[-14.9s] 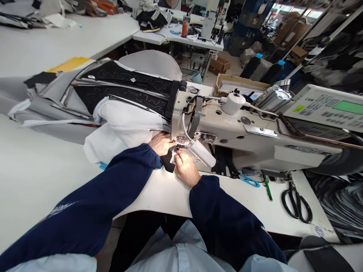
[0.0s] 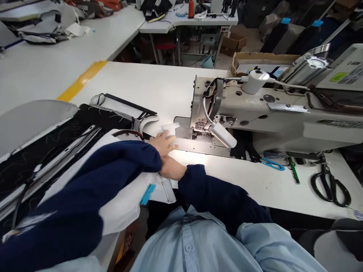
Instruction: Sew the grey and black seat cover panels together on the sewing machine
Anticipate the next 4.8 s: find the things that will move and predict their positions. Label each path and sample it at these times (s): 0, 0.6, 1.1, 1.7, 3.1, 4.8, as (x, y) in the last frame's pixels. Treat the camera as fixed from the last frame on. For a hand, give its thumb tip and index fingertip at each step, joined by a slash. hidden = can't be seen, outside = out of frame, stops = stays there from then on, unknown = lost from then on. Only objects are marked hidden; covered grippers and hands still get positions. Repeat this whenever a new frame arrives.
grey and black seat cover: (77, 155) (121, 144) (125, 144) (131, 136) (131, 135) (117, 149)
right hand: (155, 164)/(152, 164) (180, 158)/(175, 157) (178, 155)/(181, 157) (191, 147)/(188, 150) (192, 151)/(188, 152) (177, 203)/(172, 204)

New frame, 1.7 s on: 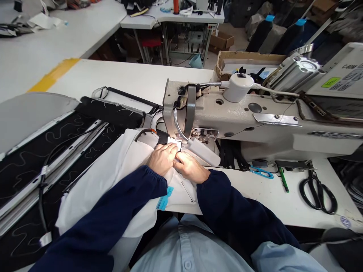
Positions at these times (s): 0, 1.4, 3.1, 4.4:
grey and black seat cover: (96, 155) (95, 154) (73, 176) (84, 155)
left hand: (173, 152)/(177, 149) (171, 145)/(176, 147) (128, 212)/(126, 190) (168, 152)/(170, 153)
right hand: (174, 161)/(171, 164) (175, 164)/(172, 165) (155, 237)/(149, 239) (173, 171)/(173, 174)

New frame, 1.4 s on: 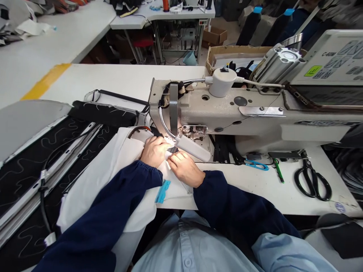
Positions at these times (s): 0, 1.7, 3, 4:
grey and black seat cover: (88, 159) (67, 182) (77, 160) (89, 155)
left hand: (165, 145)/(171, 146) (125, 213)/(123, 192) (162, 151)/(166, 153) (172, 151)/(171, 153)
right hand: (171, 164)/(168, 164) (153, 236)/(147, 238) (168, 170)/(169, 173) (170, 166)/(167, 160)

